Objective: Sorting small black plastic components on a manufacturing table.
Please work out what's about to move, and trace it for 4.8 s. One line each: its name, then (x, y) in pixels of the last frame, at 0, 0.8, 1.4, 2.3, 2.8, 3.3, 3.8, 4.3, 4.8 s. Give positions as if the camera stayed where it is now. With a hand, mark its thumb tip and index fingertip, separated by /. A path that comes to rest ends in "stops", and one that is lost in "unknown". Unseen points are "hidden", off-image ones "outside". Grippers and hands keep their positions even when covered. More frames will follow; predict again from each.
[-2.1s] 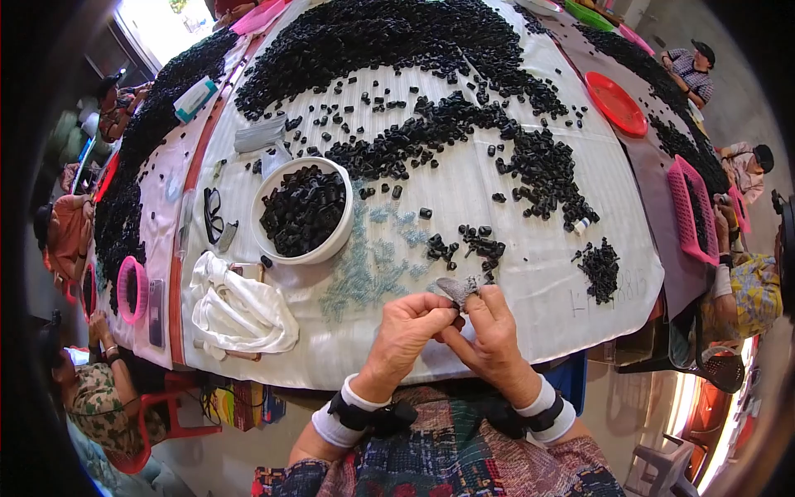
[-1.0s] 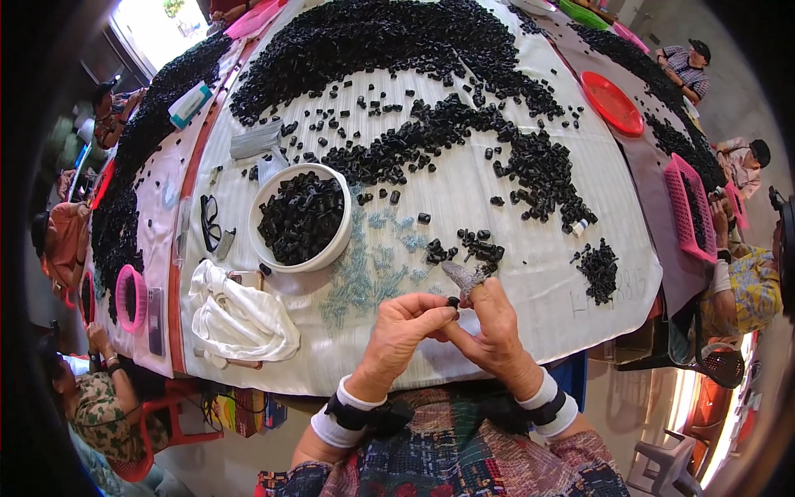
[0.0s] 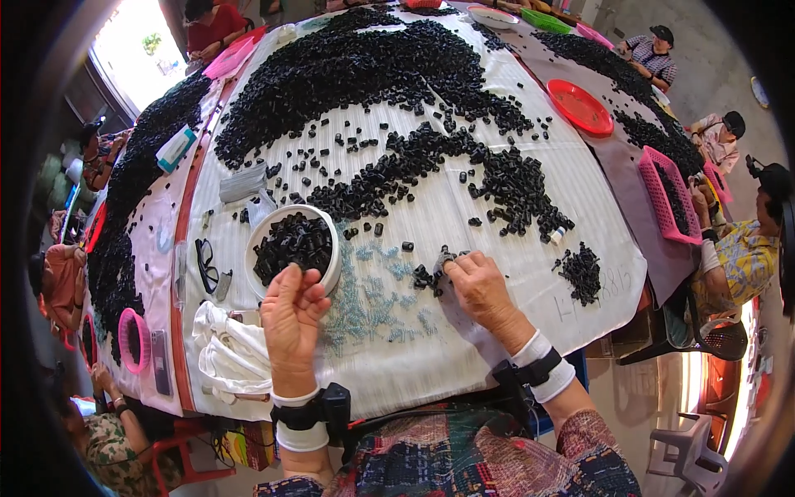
small black plastic cap: hidden (473, 307) (473, 307) (468, 313) (433, 334) (389, 328) (394, 333) (411, 329) (412, 330)
left hand: (288, 270)/(296, 267) (326, 282)/(327, 276) (399, 317)/(399, 313) (385, 326)/(388, 323) (419, 331)/(425, 327) (379, 327)/(384, 317) (383, 330)/(389, 320) (396, 326)/(404, 318) (400, 325)/(406, 313)
right hand: (458, 279)/(448, 266) (508, 268)/(508, 246) (509, 291)/(507, 270) (471, 320)/(469, 297) (438, 346)/(437, 323) (444, 318)/(437, 302) (438, 312)/(429, 294) (436, 332)/(433, 311) (444, 330)/(441, 315)

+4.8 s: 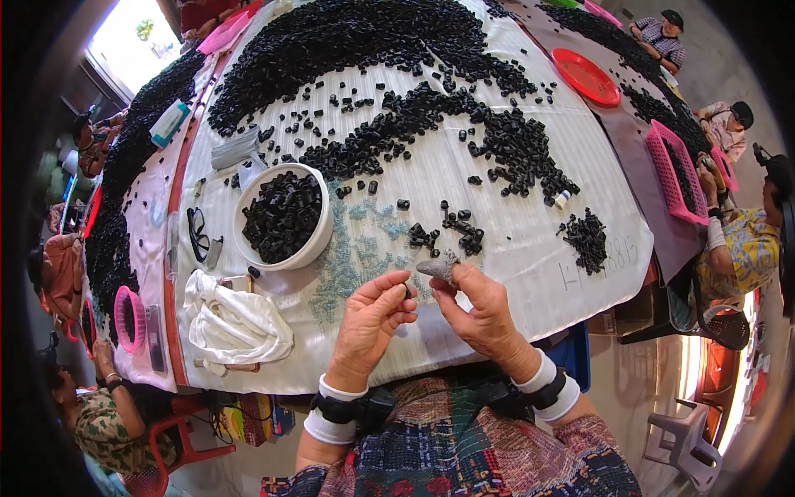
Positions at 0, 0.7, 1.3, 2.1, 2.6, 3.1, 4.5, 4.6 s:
small black plastic cap: (409, 292) (429, 293) (433, 297) (434, 290) (431, 289) (430, 286) (413, 283) (414, 282)
left hand: (396, 287)/(403, 274) (427, 299)/(427, 286) (432, 304)/(433, 289) (430, 300)/(429, 286) (429, 299)/(429, 285) (428, 296)/(428, 282) (409, 291)/(410, 281) (409, 291)/(410, 281)
right hand: (443, 293)/(439, 275) (444, 289)/(443, 276) (449, 296)/(442, 280) (449, 292)/(445, 270) (447, 291)/(442, 273) (445, 287)/(444, 275) (444, 257)/(440, 241) (445, 257)/(441, 241)

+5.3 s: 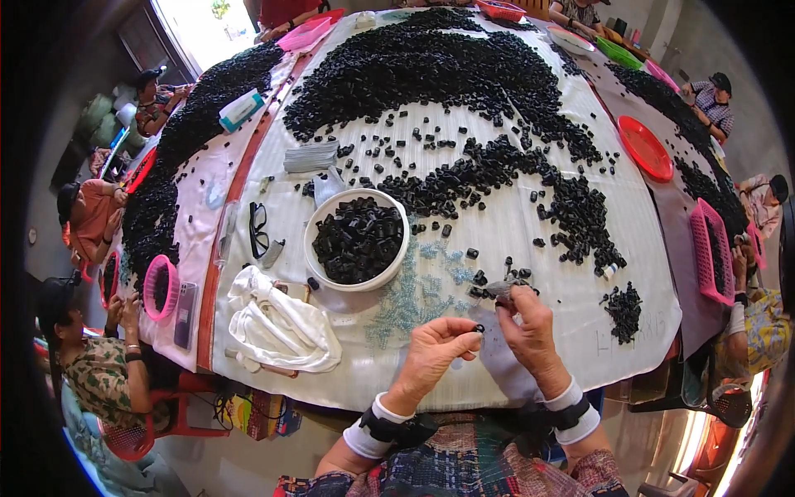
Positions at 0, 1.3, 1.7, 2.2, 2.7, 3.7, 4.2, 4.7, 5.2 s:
small black plastic cap: (479, 329) (488, 338) (489, 338) (481, 334) (483, 346) (498, 344) hidden hidden hidden
left hand: (472, 334)/(473, 326) (484, 343)/(484, 333) (483, 342)/(485, 335) (476, 338)/(477, 334) (477, 342)/(479, 340) (489, 339)/(493, 342) (383, 266)/(393, 266) (369, 278)/(380, 270) (421, 328)/(429, 320)
right hand: (505, 308)/(504, 293) (499, 333)/(502, 320) (500, 342)/(501, 332) (485, 353)/(497, 328) (472, 358)/(489, 338) (487, 348)/(503, 344) (517, 323)/(528, 305) (526, 313)/(528, 295) (529, 314)/(527, 299)

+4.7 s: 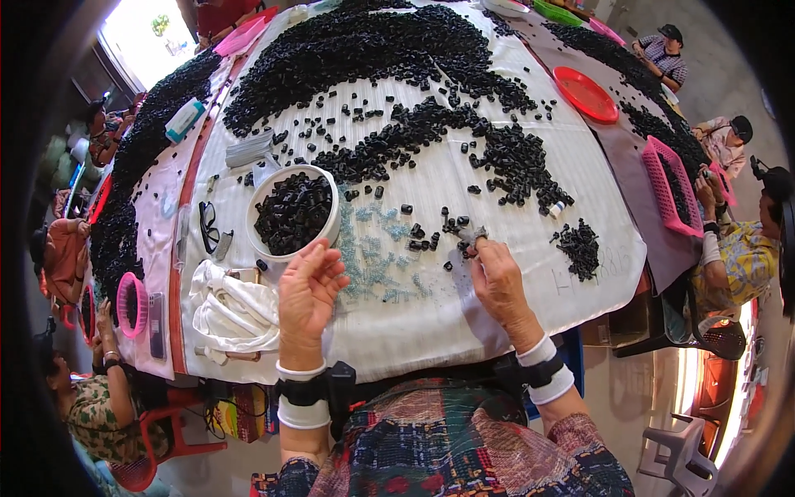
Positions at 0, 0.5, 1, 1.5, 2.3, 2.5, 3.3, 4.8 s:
small black plastic cap: (447, 266) (447, 266) (448, 264) (431, 282) (392, 284) (391, 285) (425, 284) (435, 279)
left hand: (311, 248)/(321, 240) (368, 290)/(376, 282) (385, 288)/(392, 280) (420, 282)/(425, 278) (387, 285)/(392, 275) (388, 288)/(390, 282) (418, 283)/(424, 277) (434, 279)/(433, 283)
right hand: (477, 264)/(474, 245) (481, 265)/(475, 250) (466, 257)/(461, 240) (437, 294)/(433, 273) (457, 280)/(455, 267) (441, 294)/(437, 280) (445, 289)/(444, 271) (445, 282)/(444, 259)

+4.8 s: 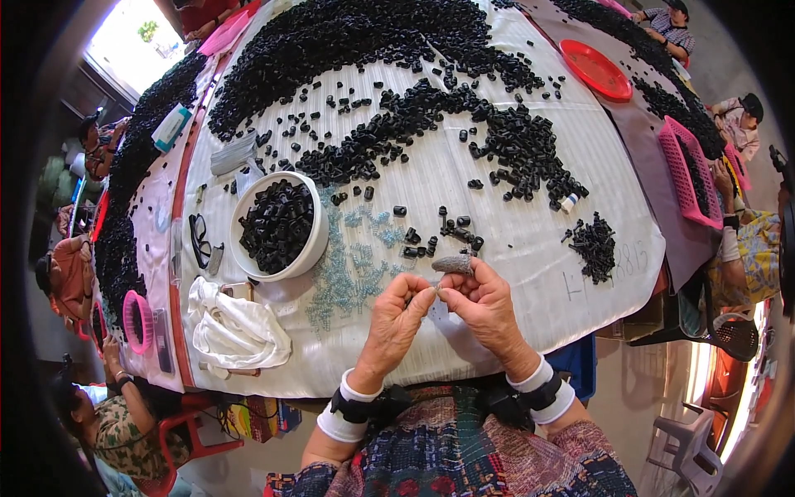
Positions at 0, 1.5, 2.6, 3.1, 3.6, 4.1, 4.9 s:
small black plastic cap: (434, 290) (420, 301) (426, 302) (419, 305) (427, 301) (433, 304) (440, 305)
small black plastic insert: hidden hidden hidden hidden (449, 284) (441, 308) (448, 295)
left hand: (431, 291)/(431, 293) (420, 307)/(419, 294) (422, 312)/(424, 298) (412, 314)/(416, 301) (422, 311)/(423, 299) (429, 313)/(430, 300) (435, 314)/(437, 301)
right hand: (444, 293)/(442, 267) (455, 299)/(456, 272) (464, 295)/(460, 279) (459, 278)/(451, 264) (452, 289)/(450, 264) (449, 306)/(448, 289) (453, 301)/(456, 275)

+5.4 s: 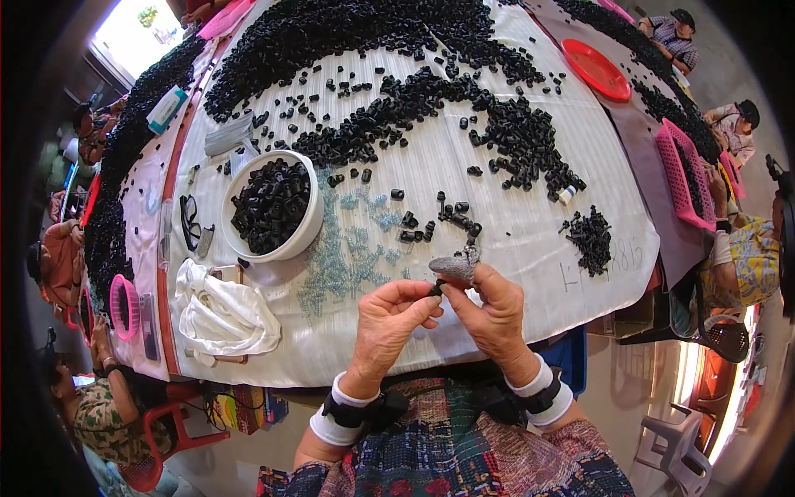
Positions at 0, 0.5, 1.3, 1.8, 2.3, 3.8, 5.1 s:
left hand: (432, 299)/(432, 288) (430, 300)/(432, 293) (426, 297)/(427, 295) (431, 293)/(434, 292) (429, 291)/(432, 289) (424, 298)/(435, 300) (334, 253)/(341, 244)
right hand: (448, 287)/(445, 265) (449, 296)/(448, 286) (423, 315)/(437, 290) (429, 309)/(438, 283) (429, 305)/(440, 287) (426, 309)/(437, 294) (439, 241)/(429, 218)

